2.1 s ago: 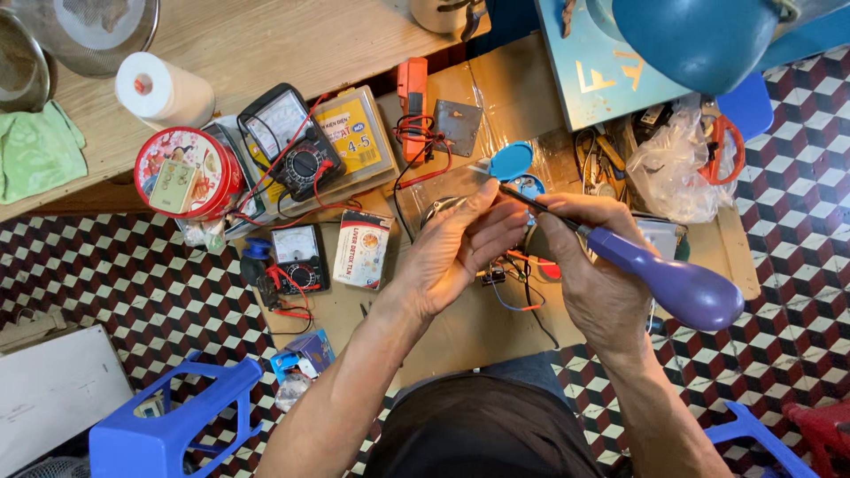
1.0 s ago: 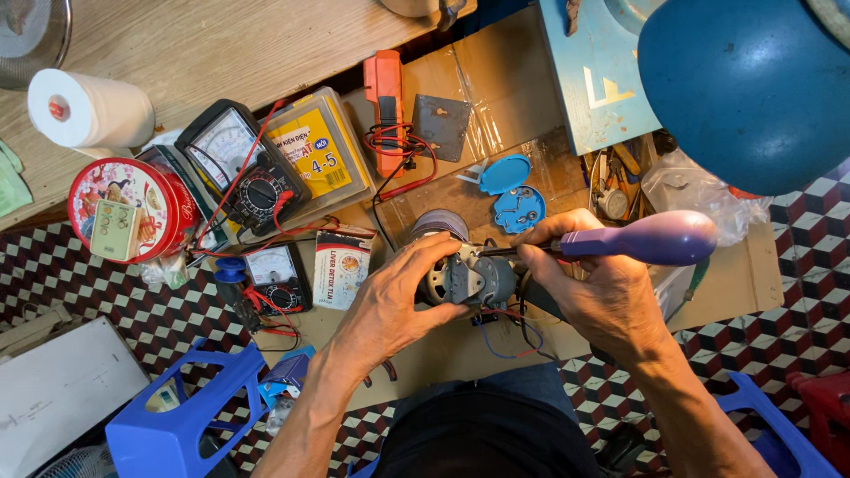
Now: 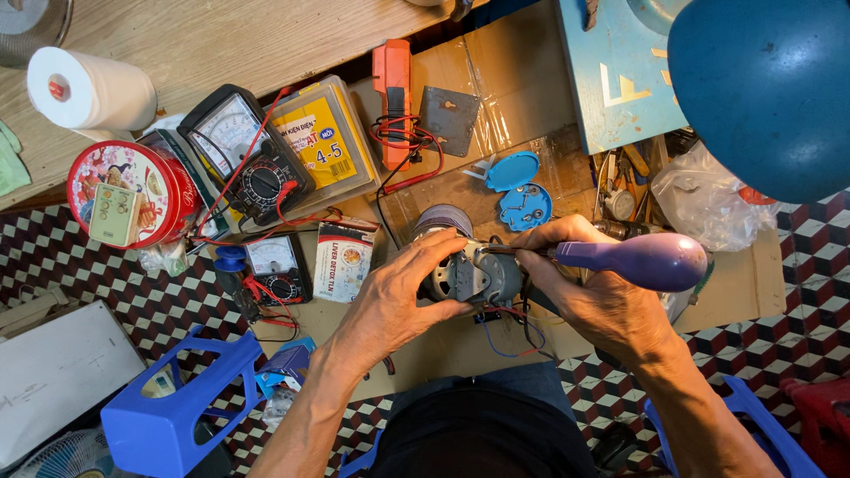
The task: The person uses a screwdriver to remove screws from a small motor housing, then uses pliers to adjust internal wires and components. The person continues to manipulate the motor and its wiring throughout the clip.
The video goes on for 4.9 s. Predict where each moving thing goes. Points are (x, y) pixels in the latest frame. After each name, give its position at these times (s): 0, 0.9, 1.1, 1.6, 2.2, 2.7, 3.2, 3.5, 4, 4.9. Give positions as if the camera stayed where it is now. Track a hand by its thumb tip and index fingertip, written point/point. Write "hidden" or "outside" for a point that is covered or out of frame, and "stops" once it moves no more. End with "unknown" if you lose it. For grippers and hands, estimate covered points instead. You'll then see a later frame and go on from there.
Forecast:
purple-handled screwdriver: (604, 256) (558, 282) (557, 287) (602, 248) (589, 239) (596, 256) (591, 259) (616, 272) (576, 274) (707, 366)
left hand: (462, 314)/(461, 242) (463, 313)/(461, 239) (467, 305)/(461, 233) (468, 303)/(474, 241) (471, 306)/(478, 243) (451, 270)/(478, 241) (473, 254)/(485, 247) stops
right hand: (523, 266)/(526, 246) (497, 280)/(499, 259) (499, 282)/(495, 260) (527, 265)/(512, 243) (511, 261)/(518, 245) (511, 266)/(510, 248) (512, 267)/(503, 254) (517, 267)/(514, 251) (572, 320)/(563, 319) (631, 380)/(615, 367)

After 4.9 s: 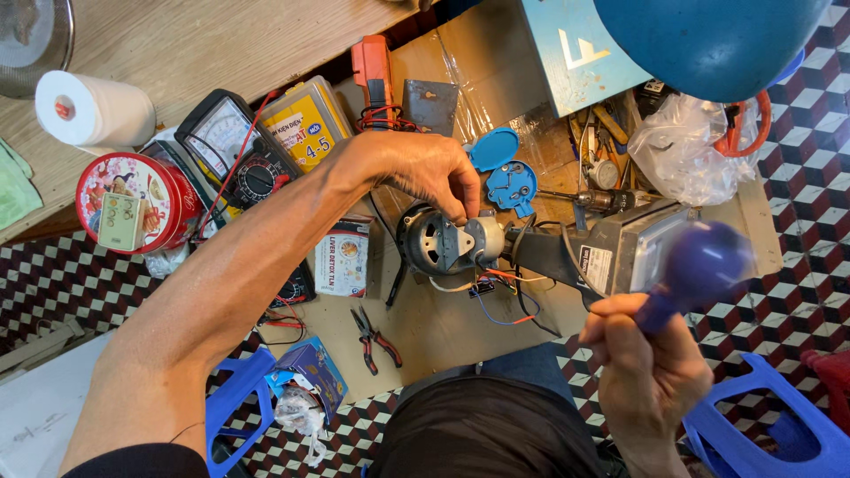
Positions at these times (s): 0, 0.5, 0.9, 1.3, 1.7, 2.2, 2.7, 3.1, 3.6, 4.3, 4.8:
purple-handled screwdriver: (680, 285) (702, 266) (637, 205) (593, 181) (569, 170) (573, 184) (558, 184) (555, 187) (552, 185) (547, 179) (554, 182)
right hand: (610, 309)/(596, 302) (637, 270)/(693, 226) (602, 199)/(644, 160) (569, 175)/(612, 144) (535, 173)/(565, 147) (553, 198)/(575, 165) (556, 196)/(586, 147) (560, 209)/(572, 161) (547, 206)/(580, 164) (548, 202)/(561, 140) (543, 194)/(565, 139)

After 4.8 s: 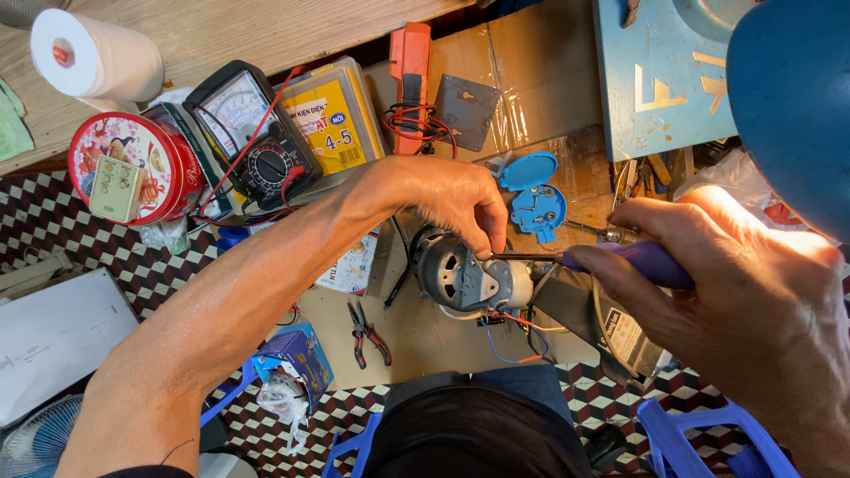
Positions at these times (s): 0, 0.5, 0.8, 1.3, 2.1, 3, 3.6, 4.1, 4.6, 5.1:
purple-handled screwdriver: (604, 258) (597, 258) (600, 258) (617, 262) (605, 258) (595, 253) (558, 258) (522, 264) (525, 264) (542, 294)
left hand: (482, 261)/(496, 254) (482, 258)/(497, 252) (465, 257)/(487, 229) (482, 315)/(489, 242) (492, 316)/(494, 242) (495, 313)/(498, 245) (498, 313)/(496, 247) (495, 315)/(497, 241) (491, 320)/(485, 234) (492, 318)/(493, 255)
right hand: (590, 268)/(627, 212) (585, 284)/(610, 230) (593, 280)/(622, 234) (622, 287)/(660, 238) (610, 280)/(642, 246) (608, 273)/(648, 248) (600, 289)/(628, 282) (611, 346)/(598, 306) (615, 341)/(607, 299) (551, 349)/(539, 296)

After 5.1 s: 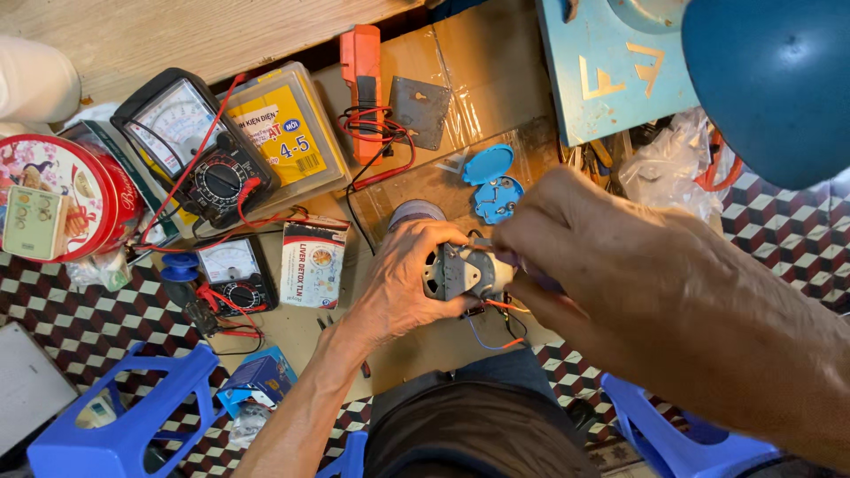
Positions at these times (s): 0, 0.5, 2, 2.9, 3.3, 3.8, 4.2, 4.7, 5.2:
purple-handled screwdriver: (521, 263) hidden (805, 373) outside (753, 435) (745, 381) (742, 336) (741, 280) (756, 191)
left hand: (468, 303)/(463, 241) (469, 308)/(466, 243) (471, 293)/(457, 231) (377, 296)/(351, 261) (466, 336)/(459, 321) (464, 254)/(465, 242) (433, 239)/(442, 222) (454, 308)/(439, 300) (605, 238)/(592, 200)
right hand: (535, 313)/(518, 266) (560, 287)/(551, 267) outside outside (746, 460)/(724, 438) (746, 412)/(725, 394) (739, 365)/(724, 347) (746, 311)/(724, 298) (780, 237)/(756, 221)

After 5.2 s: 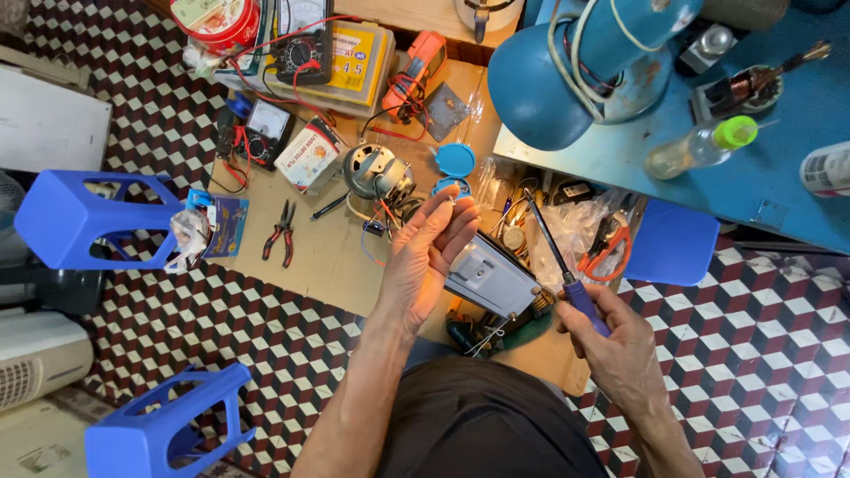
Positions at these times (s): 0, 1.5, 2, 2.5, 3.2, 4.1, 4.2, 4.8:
purple-handled screwdriver: (567, 274) (545, 253) (541, 252) (535, 256) (572, 284) (650, 343) (636, 350) (544, 352)
clear crumpled plastic bag: (564, 239) (564, 239) (564, 239) (564, 239) (564, 239) (569, 257) (568, 257) (575, 257)
left hand: (440, 210)/(452, 191) (462, 158)/(477, 145) (472, 166)/(480, 146) (469, 169)/(475, 145) (531, 199)/(536, 187) (557, 253)/(560, 213) (557, 275)/(559, 206) (564, 241)/(560, 236)
right hand: (562, 310)/(563, 300) (542, 288)/(543, 282) (539, 290)/(539, 286) (535, 291)/(536, 289) (566, 316)/(566, 311) (631, 354)/(628, 344) (620, 351)/(617, 344) (606, 310)/(608, 307)

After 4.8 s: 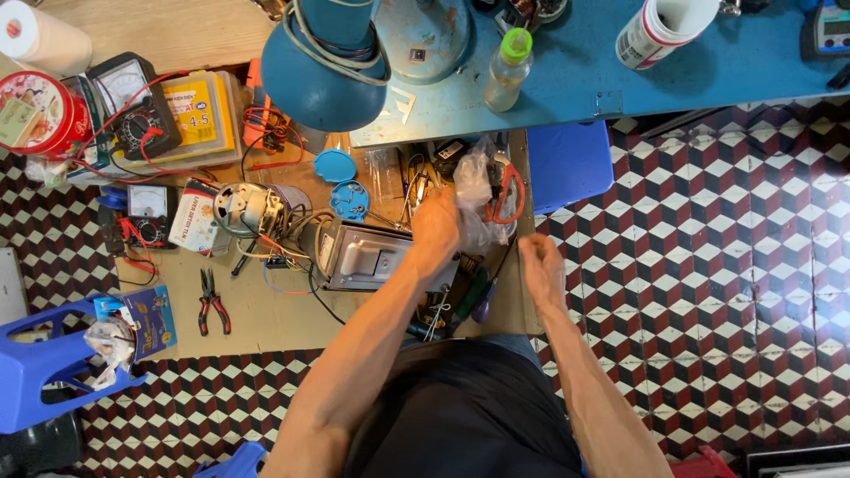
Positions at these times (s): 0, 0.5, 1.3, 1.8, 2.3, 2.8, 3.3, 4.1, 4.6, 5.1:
red-handled scissors: (505, 189) (513, 171) (592, 218) (605, 28) (588, 46) stops
clear crumpled plastic bag: (474, 199) (482, 189) (492, 191) (491, 189) (499, 182) (539, 175) (626, 141) outside outside hidden
left hand: (455, 188)/(452, 185) (522, 277)/(520, 223) (476, 223)/(472, 181) (471, 223)/(473, 190) (513, 226)/(513, 195) (398, 321)/(400, 305) (370, 307)/(376, 304) (391, 293)/(395, 287) (313, 276)/(331, 273) (297, 306)/(315, 304)
right hand: (520, 235)/(525, 232) (478, 200)/(510, 182) (645, 244)/(634, 229) (619, 57)/(633, 19) (507, 182)/(508, 156) (547, 170)/(549, 172) (656, 140)/(665, 138) outside (455, 199)/(451, 193) (432, 183)/(426, 175)

